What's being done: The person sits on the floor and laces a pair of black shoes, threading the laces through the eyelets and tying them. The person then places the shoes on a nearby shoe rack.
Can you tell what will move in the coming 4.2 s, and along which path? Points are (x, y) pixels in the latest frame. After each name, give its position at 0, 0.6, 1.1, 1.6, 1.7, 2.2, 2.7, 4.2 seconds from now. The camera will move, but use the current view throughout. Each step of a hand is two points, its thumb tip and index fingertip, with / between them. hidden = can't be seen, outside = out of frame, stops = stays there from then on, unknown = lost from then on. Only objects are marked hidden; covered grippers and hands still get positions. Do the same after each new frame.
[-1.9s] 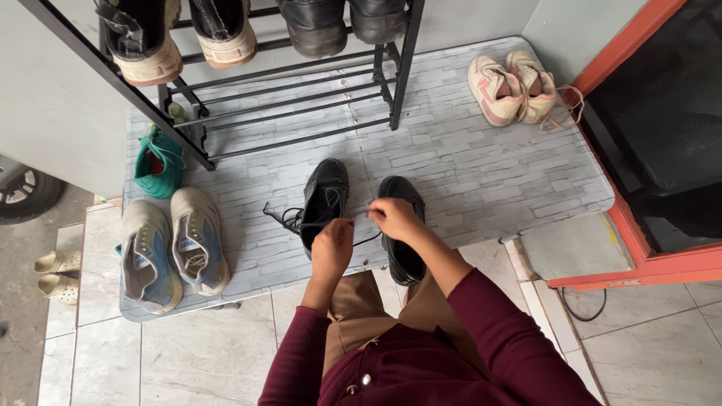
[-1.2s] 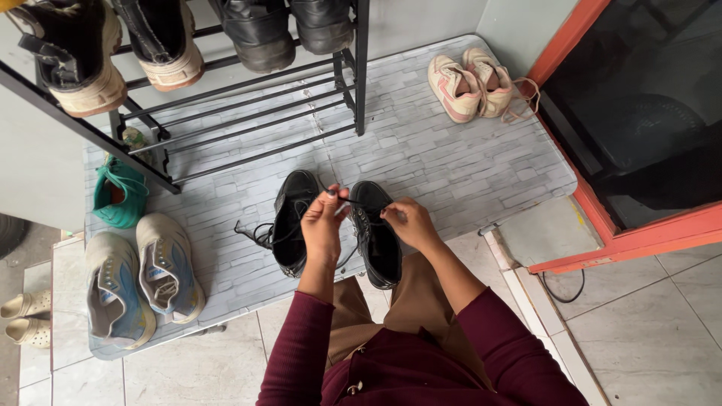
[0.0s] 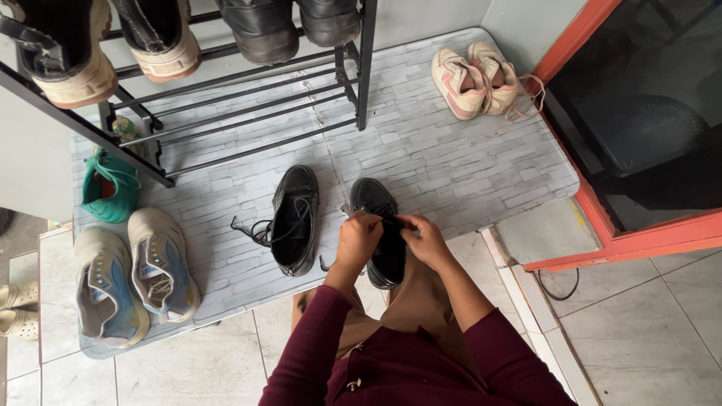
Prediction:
left hand: (379, 222)/(379, 217) (384, 222)/(383, 221) (385, 223)/(383, 221) (388, 221)/(385, 219) (388, 221)/(385, 219) (388, 221)/(387, 221) (388, 221)/(388, 218) (358, 225)/(352, 220)
right hand: (403, 232)/(397, 217) (404, 231)/(397, 218) (403, 229)/(396, 216) (403, 230)/(396, 216) (403, 230)/(396, 216) (403, 231)/(397, 217) (399, 216)/(395, 217) (463, 179)/(470, 174)

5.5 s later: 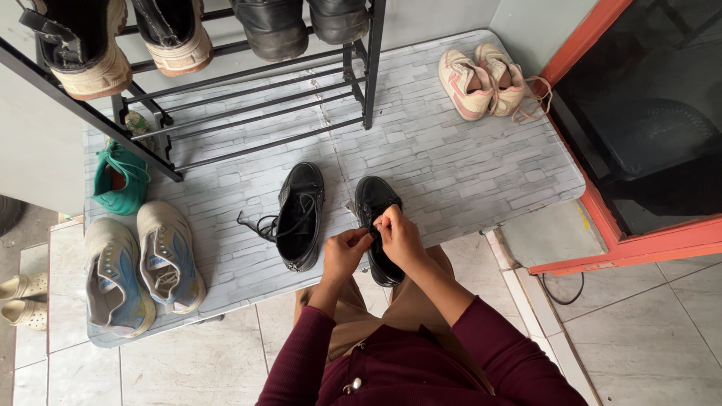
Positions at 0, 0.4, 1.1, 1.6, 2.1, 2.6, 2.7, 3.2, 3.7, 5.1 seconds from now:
black lace-up shoe: (380, 230) (379, 230) (377, 232) (377, 234) (377, 232) (381, 232) (381, 230) (382, 223) (380, 228) (354, 235)
left hand: (370, 237)/(365, 231) (364, 233)/(363, 229) (323, 222)/(326, 222) (309, 233)/(311, 232) (348, 228)/(350, 226) (366, 196)/(366, 190) (366, 188)/(359, 196) (374, 191)/(377, 193) (363, 201)/(362, 195) (358, 241)/(358, 237)
right hand: (379, 223)/(388, 220) (375, 226)/(384, 222) (385, 214)/(385, 206) (362, 234)/(360, 228) (360, 178)/(360, 190) (376, 193)/(382, 196) (379, 193)/(384, 196) (386, 196)/(386, 192) (389, 237)/(402, 203) (373, 235)/(370, 230)

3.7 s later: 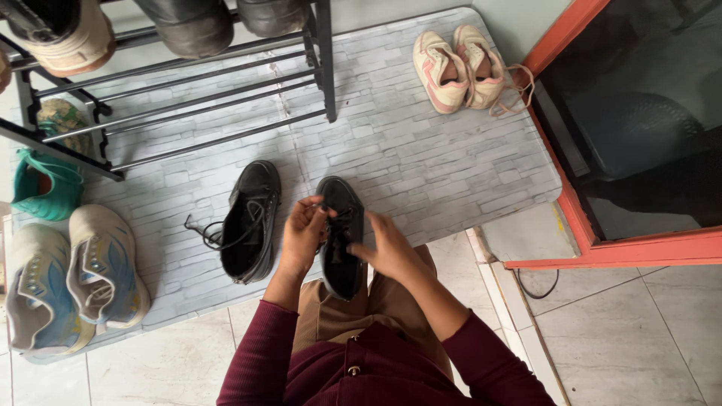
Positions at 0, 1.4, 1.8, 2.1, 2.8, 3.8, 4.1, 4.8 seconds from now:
black lace-up shoe: (342, 238) (313, 245) (315, 246) stops
left hand: (323, 209)/(322, 201) (316, 254)/(316, 249) (322, 246)/(321, 245) (322, 244)/(321, 245) (266, 232)/(255, 219) (298, 262)/(295, 258) (299, 244)/(296, 235) (306, 235)/(307, 223)
right hand: (351, 248)/(367, 209) (336, 243)/(333, 237) (338, 246)/(334, 240) (339, 242)/(332, 239) (403, 202)/(402, 201) (338, 230)/(342, 246) (325, 233)/(326, 231) (316, 231)/(312, 227)

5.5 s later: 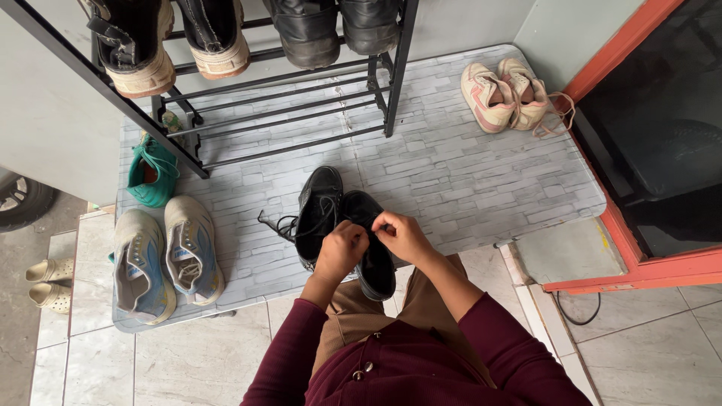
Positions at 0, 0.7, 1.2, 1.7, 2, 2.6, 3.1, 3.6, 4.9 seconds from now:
left hand: (365, 235)/(363, 233) (367, 233)/(366, 233) (348, 241)/(348, 241) (351, 249)/(349, 248) (356, 238)/(362, 236) (361, 233)/(368, 230) (367, 236)/(359, 234) (367, 232)/(363, 223) (366, 236)/(362, 221)
right hand: (377, 232)/(377, 228) (376, 240)/(377, 239) (399, 224)/(399, 228) (383, 244)/(382, 237) (387, 229)/(383, 237) (385, 220)/(379, 223) (381, 229)/(376, 221) (373, 236)/(369, 228) (371, 232)/(374, 229)

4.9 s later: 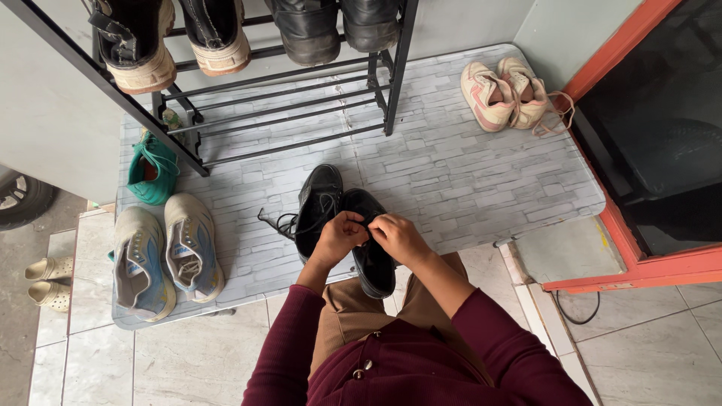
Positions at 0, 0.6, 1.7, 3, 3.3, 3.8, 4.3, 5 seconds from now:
black lace-up shoe: (370, 244) (370, 243) (371, 241) (420, 213) stops
black lace-up shoe: (318, 213) (318, 213) (318, 213) (318, 213) (313, 217) (344, 225) (363, 233) (364, 234)
left hand: (366, 234)/(362, 219) (362, 230)/(367, 225) (355, 238)/(349, 230) (360, 227)/(356, 213) (302, 240)/(276, 218) (351, 264)/(328, 237) (359, 281)/(339, 251) (279, 222)/(268, 220)
right hand: (371, 229)/(374, 226) (374, 226)/(374, 224) (387, 241)/(392, 227) (413, 205)/(412, 192) (342, 224)/(350, 200) (362, 241)/(367, 227) (389, 246)/(392, 235) (393, 231)/(388, 221)

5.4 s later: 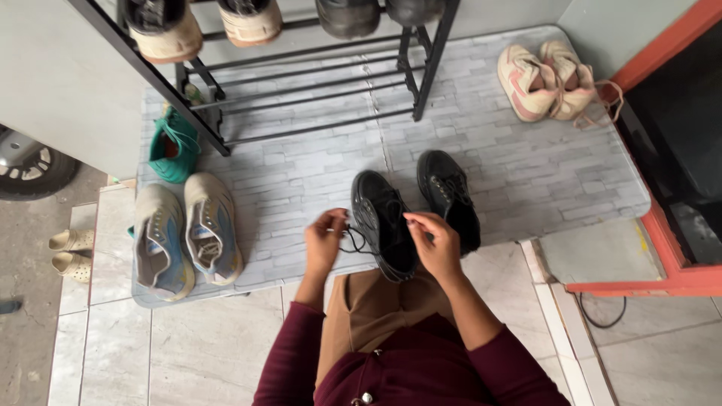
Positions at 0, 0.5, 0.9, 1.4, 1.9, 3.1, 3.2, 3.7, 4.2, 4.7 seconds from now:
left hand: (342, 217)/(345, 214) (397, 231)/(399, 229) (395, 236)/(384, 224) (381, 235)/(376, 220) (387, 239)/(376, 218) (388, 257)/(383, 247) (386, 252)/(381, 242) (382, 247)/(380, 238) (375, 230)/(376, 221) (399, 202)/(388, 201)
right hand: (412, 222)/(408, 213) (403, 226)/(397, 221) (477, 169)/(475, 171) (636, 113)/(643, 112) (537, 128)/(549, 110) (393, 215)/(398, 211) (398, 216)/(400, 211) (405, 232)/(406, 222) (414, 186)/(413, 186) (410, 189)/(409, 188)

